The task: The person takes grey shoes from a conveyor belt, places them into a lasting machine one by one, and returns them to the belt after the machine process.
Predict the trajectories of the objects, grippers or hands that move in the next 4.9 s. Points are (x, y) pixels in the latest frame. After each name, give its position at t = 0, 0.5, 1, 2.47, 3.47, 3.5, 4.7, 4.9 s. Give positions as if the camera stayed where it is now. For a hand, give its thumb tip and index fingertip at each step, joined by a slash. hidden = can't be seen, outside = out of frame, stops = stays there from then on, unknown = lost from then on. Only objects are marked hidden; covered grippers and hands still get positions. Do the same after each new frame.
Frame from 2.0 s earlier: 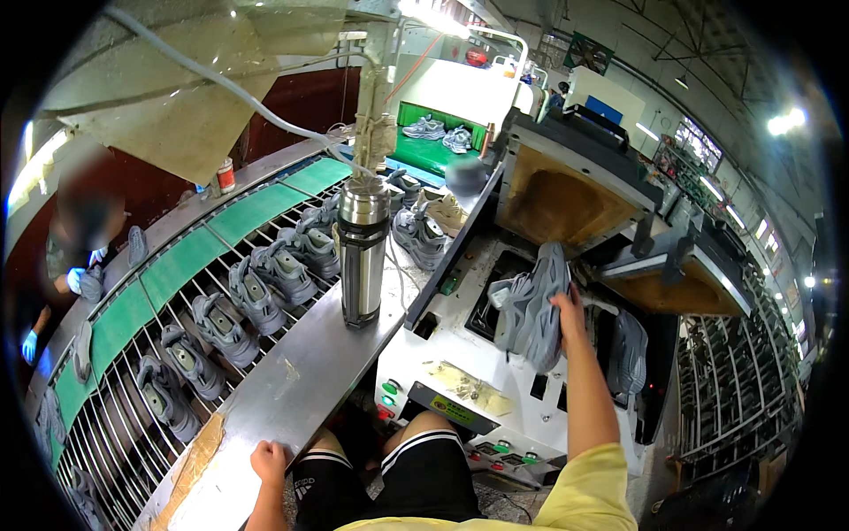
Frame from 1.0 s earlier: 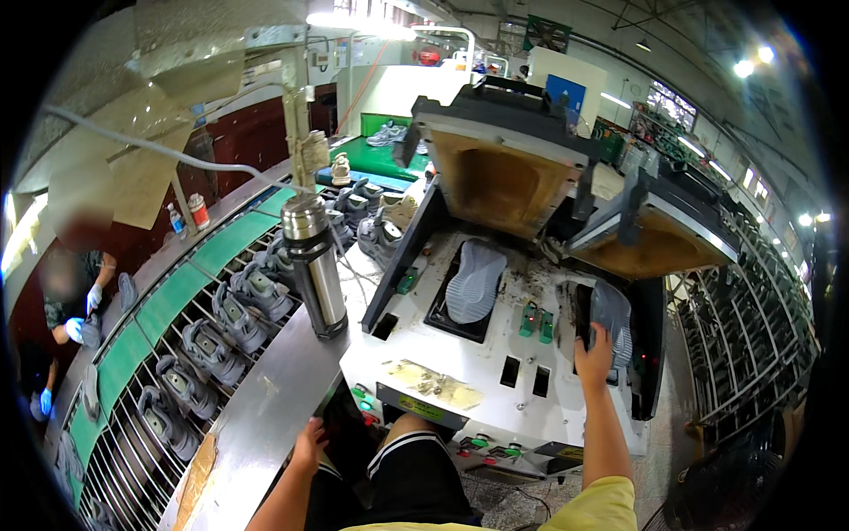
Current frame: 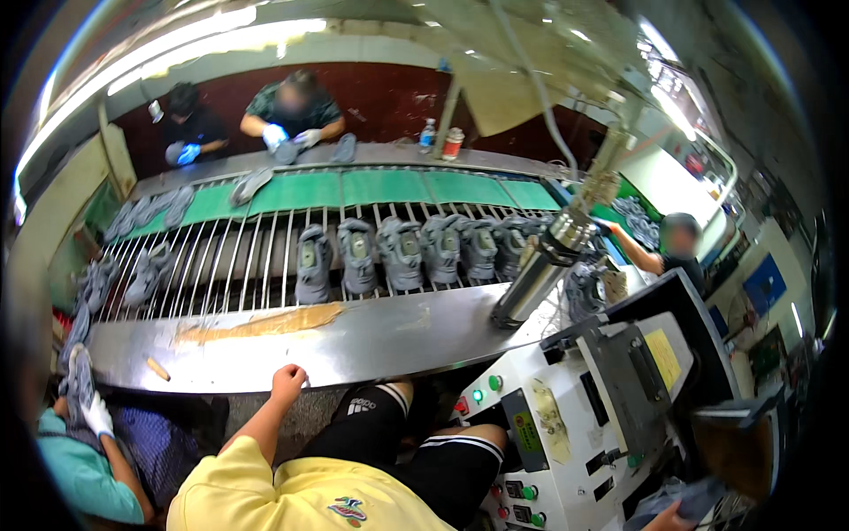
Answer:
grey sneaker: (674, 506) (598, 476) (252, 338) (285, 261) stops
grey sneaker: (150, 273) (150, 273) (150, 273) (211, 271) (251, 343) (264, 346) (678, 506) (674, 500)
left hand: (303, 371)/(305, 375) (448, 468)/(466, 435) (254, 371)/(243, 350) (207, 291)/(200, 261) (216, 340)/(251, 332) (234, 347)/(271, 342) (338, 368)/(338, 370) (335, 371)/(336, 372)
right hand: (684, 510)/(694, 519) (610, 492)/(622, 466) (350, 372)/(345, 340) (424, 449)/(429, 448) (394, 438)/(395, 428) (396, 434)/(397, 423) (689, 495)/(705, 492) (681, 484)/(692, 486)

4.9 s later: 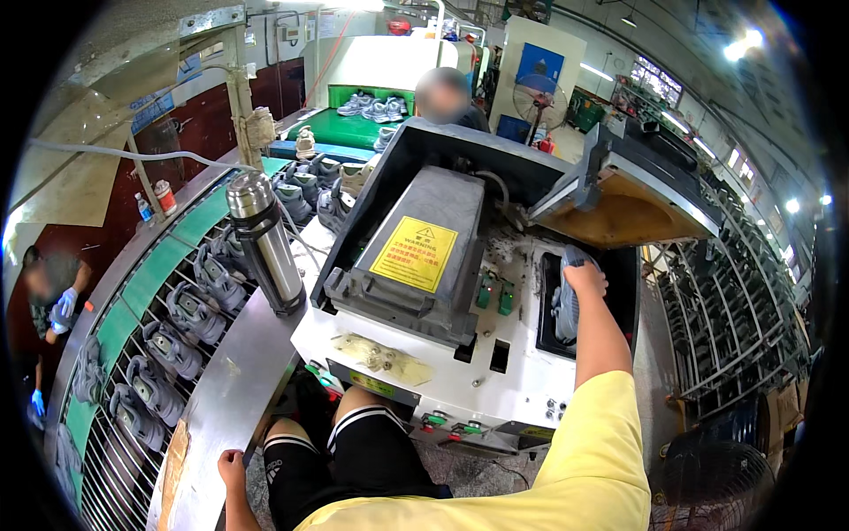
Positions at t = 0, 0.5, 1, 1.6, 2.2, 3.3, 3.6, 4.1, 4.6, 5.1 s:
grey sneaker: hidden hidden hidden (415, 254) (430, 250) (148, 461) (168, 506) (131, 450) (132, 442) (132, 442)
left hand: (236, 454)/(238, 454) (251, 440)/(252, 441) (467, 440)/(469, 440) (252, 433)/(255, 435) (229, 463)/(233, 466) (161, 495)/(156, 479) (197, 522)/(174, 524) (148, 455)/(132, 461) (102, 381)/(98, 384) (113, 371)/(110, 378)
right hand: (572, 271)/(588, 262) (563, 291)/(583, 281) (598, 443)/(590, 449) (424, 351)/(442, 326) (427, 234)/(467, 220) (190, 463)/(183, 435) (211, 471)/(202, 454) (220, 406)/(217, 397) (218, 407)/(218, 404) (218, 415)/(217, 411)

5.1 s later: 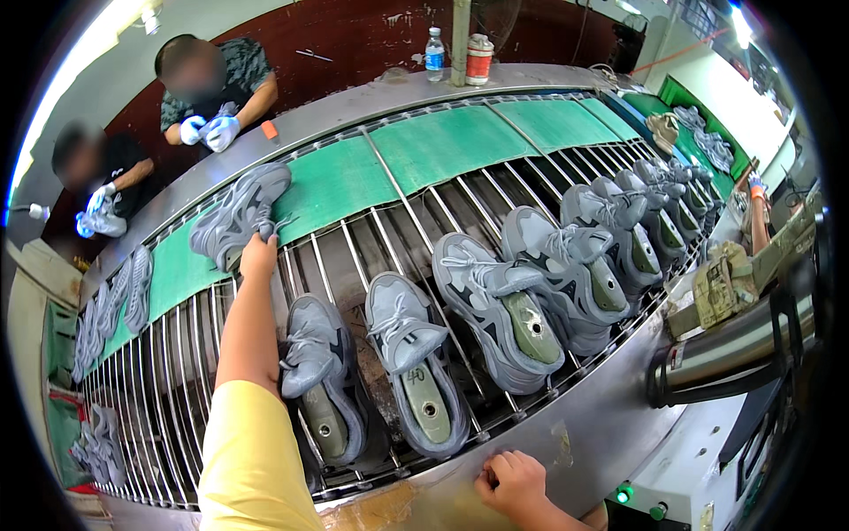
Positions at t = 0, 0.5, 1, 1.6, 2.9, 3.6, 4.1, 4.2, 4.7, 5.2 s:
grey sneaker: (240, 215) (244, 254) hidden outside (759, 423) (751, 410) hidden hidden hidden hidden
left hand: (277, 236)/(262, 239) (220, 203)/(220, 218) unknown
right hand: (486, 473)/(494, 471) (467, 464)/(477, 460) unknown

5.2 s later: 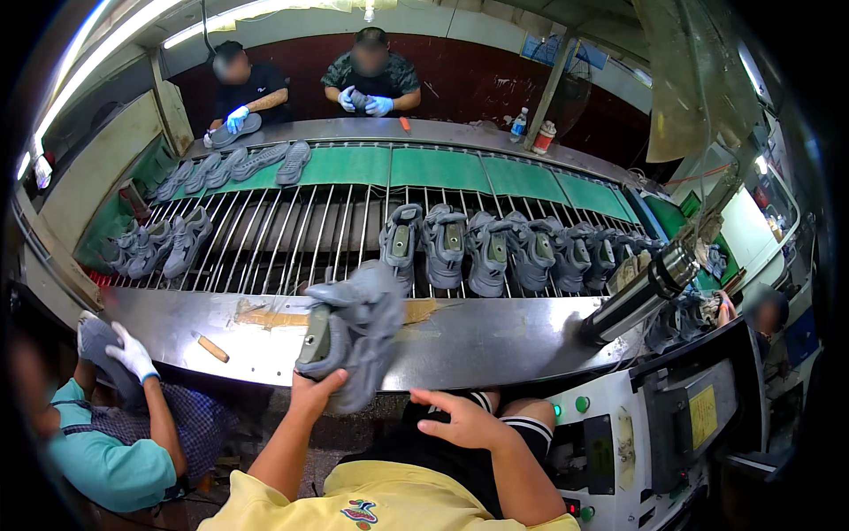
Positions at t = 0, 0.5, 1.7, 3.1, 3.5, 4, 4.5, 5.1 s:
grey sneaker: (352, 332) (340, 274) (366, 250) stops
grey sneaker: hidden hidden (282, 244) (584, 446) outside (687, 530) stops
left hand: (343, 373)/(330, 348) (349, 297)/(321, 279) (291, 263)/(257, 256) (508, 451)/(533, 415) (542, 467)/(539, 470) (412, 352)/(401, 358) stops
right hand: (428, 423)/(421, 388) (584, 471)/(585, 467) (481, 432)/(479, 430) (551, 489)/(591, 452) outside (694, 521)/(708, 523) (691, 524)/(703, 528) outside

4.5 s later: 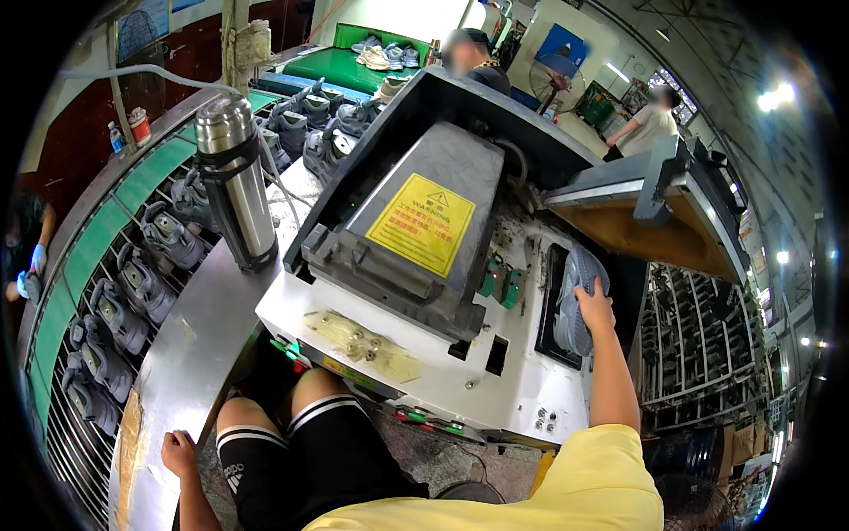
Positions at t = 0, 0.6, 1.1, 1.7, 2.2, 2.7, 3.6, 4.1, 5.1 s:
grey sneaker: hidden (429, 225) (429, 225) (429, 225) (441, 216) (468, 245) (122, 500) (81, 441) (83, 438)
grey sneaker: (578, 301) (587, 300) (592, 321) stops
left hand: (174, 431)/(179, 444) (177, 428)/(182, 439) (423, 443)/(421, 442) (219, 418)/(227, 419) (176, 475)/(182, 479) (181, 464)/(186, 468) (145, 508)/(130, 514) (99, 448)/(86, 459) (71, 382)/(66, 399)
right hand: (577, 291)/(600, 277) (578, 305)/(595, 293) (566, 462)/(557, 465) (389, 402)/(394, 402) (423, 200)/(463, 189) (447, 268)/(501, 258) (182, 449)/(174, 442) (171, 394)/(173, 392) (171, 409)/(173, 404)

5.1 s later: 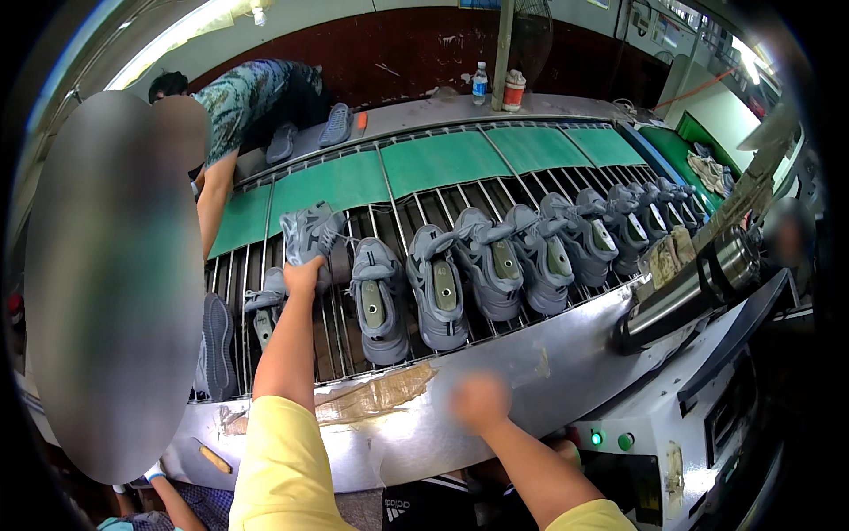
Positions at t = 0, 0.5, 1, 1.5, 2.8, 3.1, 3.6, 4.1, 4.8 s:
grey sneaker: hidden hidden hidden hidden hidden hidden (735, 510) hidden (427, 486)
grey sneaker: (313, 240) (352, 333) (494, 497) (562, 514) (717, 391) (717, 391) (717, 391) hidden hidden
left hand: (320, 259)/(290, 263) (296, 407)/(316, 377) (393, 510)/(412, 490) (586, 487)/(588, 470) (525, 443)/(522, 436) (611, 451)/(613, 446) (448, 485)/(454, 483) (545, 523)/(545, 520) (406, 487)/(407, 447)
right hand: (459, 394)/(465, 391) (456, 375)/(449, 373) (559, 488)/(535, 499) outside (719, 469)/(735, 458) unknown

